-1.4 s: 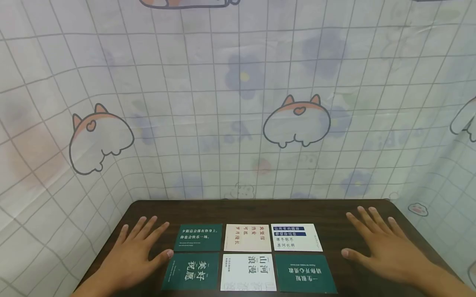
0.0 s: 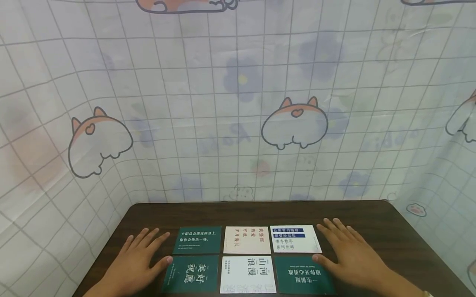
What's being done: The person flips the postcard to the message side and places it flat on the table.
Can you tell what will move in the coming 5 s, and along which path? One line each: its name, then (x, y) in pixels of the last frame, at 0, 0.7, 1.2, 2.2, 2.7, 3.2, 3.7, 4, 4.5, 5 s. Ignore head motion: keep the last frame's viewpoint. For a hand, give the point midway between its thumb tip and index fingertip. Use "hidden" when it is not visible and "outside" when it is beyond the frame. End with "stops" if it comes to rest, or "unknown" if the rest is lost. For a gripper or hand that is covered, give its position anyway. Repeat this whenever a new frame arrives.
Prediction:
left hand: (173, 242) (174, 245) (174, 250) (174, 253) unknown
right hand: (311, 236) (300, 241) (289, 242) (273, 248) (267, 249) (261, 251) (255, 252) (252, 253) (248, 254) (243, 258)

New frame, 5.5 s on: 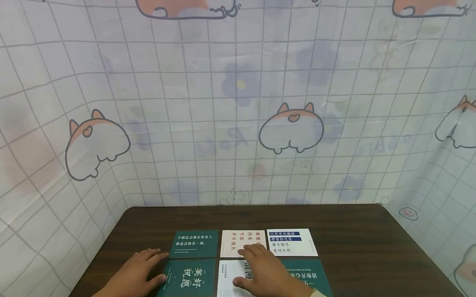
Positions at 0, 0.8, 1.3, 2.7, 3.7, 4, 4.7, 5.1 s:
right hand: (235, 262) (228, 264) (224, 266) (214, 267) (214, 269) (214, 269) (212, 262) (213, 260)

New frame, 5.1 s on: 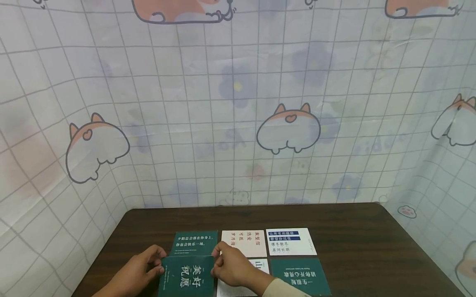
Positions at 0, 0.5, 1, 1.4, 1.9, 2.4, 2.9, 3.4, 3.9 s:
green postcard with a white back: (187, 276) (187, 270) (188, 266) (187, 264) (186, 266) (186, 269) (186, 274) (186, 277) (186, 278)
left hand: (168, 260) (165, 259) (167, 257) (166, 257) (164, 262) (160, 267) (165, 272) (165, 277) (167, 279)
right hand: (213, 260) (214, 258) (214, 258) (213, 258) (213, 263) (213, 266) (211, 272) (209, 279) (210, 280)

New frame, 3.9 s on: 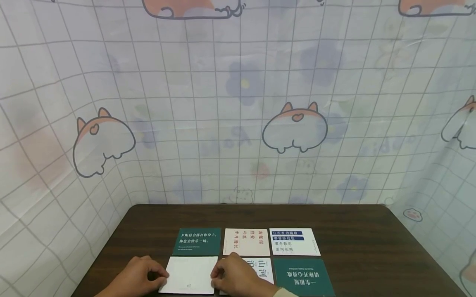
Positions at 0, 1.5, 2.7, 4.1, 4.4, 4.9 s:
left hand: (170, 275) (176, 272) (196, 262) (210, 262) (214, 263) (217, 262)
right hand: (213, 277) (217, 273) (230, 268) (246, 267) (249, 266) (256, 265)

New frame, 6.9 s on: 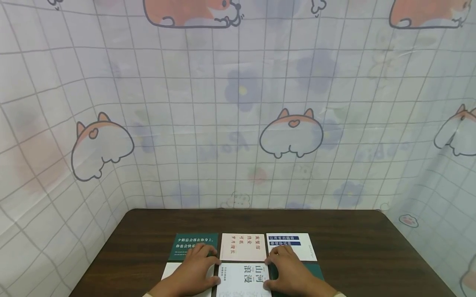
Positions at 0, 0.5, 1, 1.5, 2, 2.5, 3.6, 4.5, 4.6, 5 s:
white postcard with large dark characters and a handwritten back: (243, 282) (244, 283) (243, 281) (244, 281) (244, 281) (243, 278) (242, 273) stops

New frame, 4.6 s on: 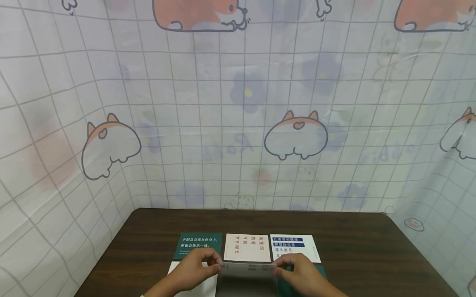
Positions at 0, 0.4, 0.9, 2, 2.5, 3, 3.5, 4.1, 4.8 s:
white postcard with large dark characters and a handwritten back: (248, 270) (247, 271) (248, 273) (247, 280) stops
left hand: (222, 262) (221, 266) (223, 268) (225, 280) (225, 281) (227, 283) (229, 280) (240, 274) (249, 273)
right hand: (270, 265) (271, 269) (271, 271) (268, 281) (267, 282) (266, 284) (267, 280) (277, 273) (287, 273)

